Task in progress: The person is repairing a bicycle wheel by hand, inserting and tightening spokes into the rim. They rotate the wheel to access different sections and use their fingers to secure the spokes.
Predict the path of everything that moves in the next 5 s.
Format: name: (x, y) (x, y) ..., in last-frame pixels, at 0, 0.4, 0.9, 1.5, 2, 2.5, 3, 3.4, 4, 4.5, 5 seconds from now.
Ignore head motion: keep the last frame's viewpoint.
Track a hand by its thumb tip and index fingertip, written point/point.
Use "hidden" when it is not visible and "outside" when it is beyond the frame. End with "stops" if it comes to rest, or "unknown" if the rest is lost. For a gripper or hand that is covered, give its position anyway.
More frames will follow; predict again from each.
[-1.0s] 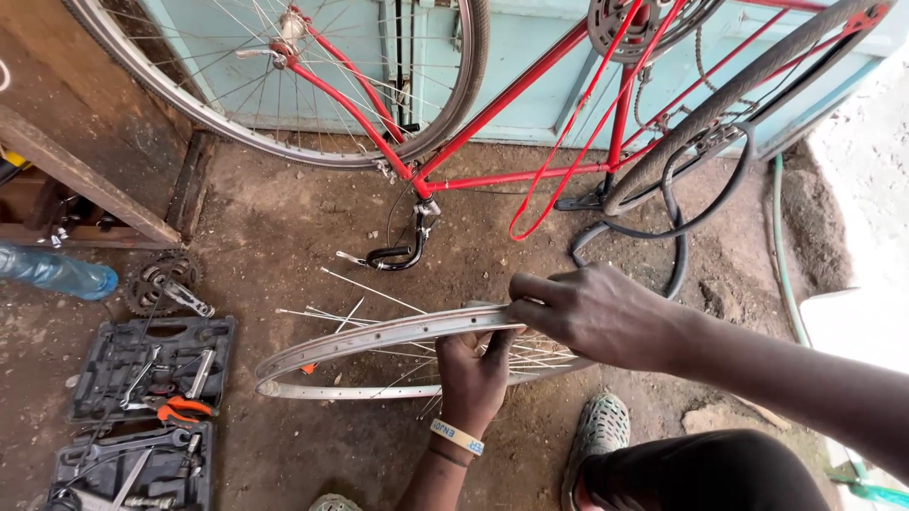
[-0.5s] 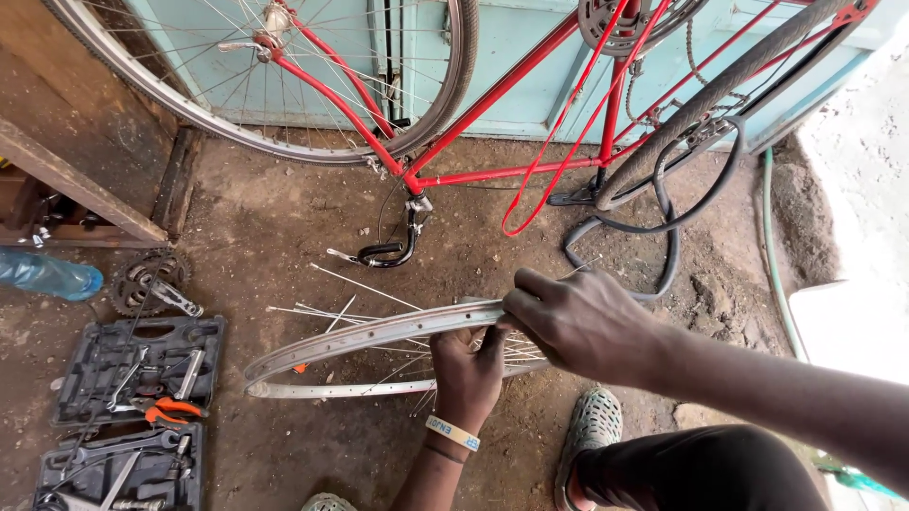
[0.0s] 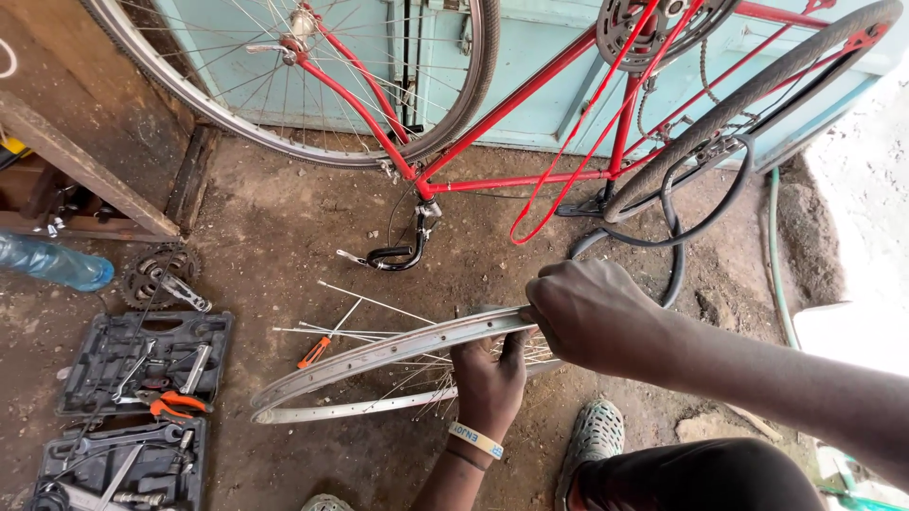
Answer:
silver bicycle wheel rim with loose spokes: (419, 366) (423, 362) (426, 360) (437, 356) (443, 352) stops
left hand: (533, 325)/(518, 314) (532, 324)/(538, 322) (532, 322)/(531, 318) stops
right hand: (539, 301)/(560, 319) (528, 312)/(550, 321) (540, 317)/(562, 329) (536, 328)/(544, 320) (537, 325)/(504, 315) (539, 309)/(510, 319) (537, 311)/(529, 317) (533, 317)/(525, 324) (531, 326)/(520, 320) (543, 309)/(518, 324) (536, 316)/(518, 327)

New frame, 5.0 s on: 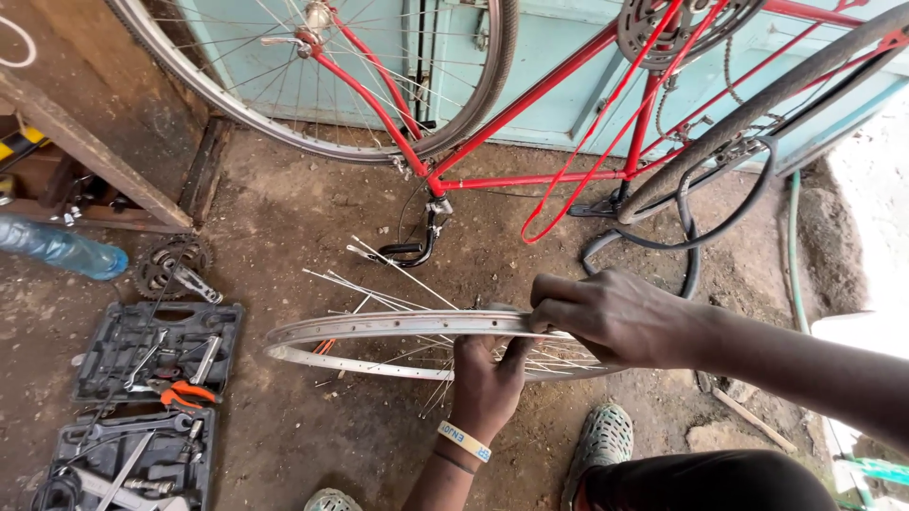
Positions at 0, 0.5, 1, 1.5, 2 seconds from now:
silver bicycle wheel rim with loose spokes: (449, 346) (454, 348) (478, 364) (493, 363) (487, 355)
left hand: (541, 329)/(540, 323) (500, 348)/(531, 331) (502, 342)/(524, 331) (517, 342)/(535, 328) (515, 336)/(535, 323)
right hand: (550, 317)/(531, 328) (547, 316)/(522, 321) (532, 305)/(522, 301) (543, 307)/(535, 309) (558, 304)/(551, 305)

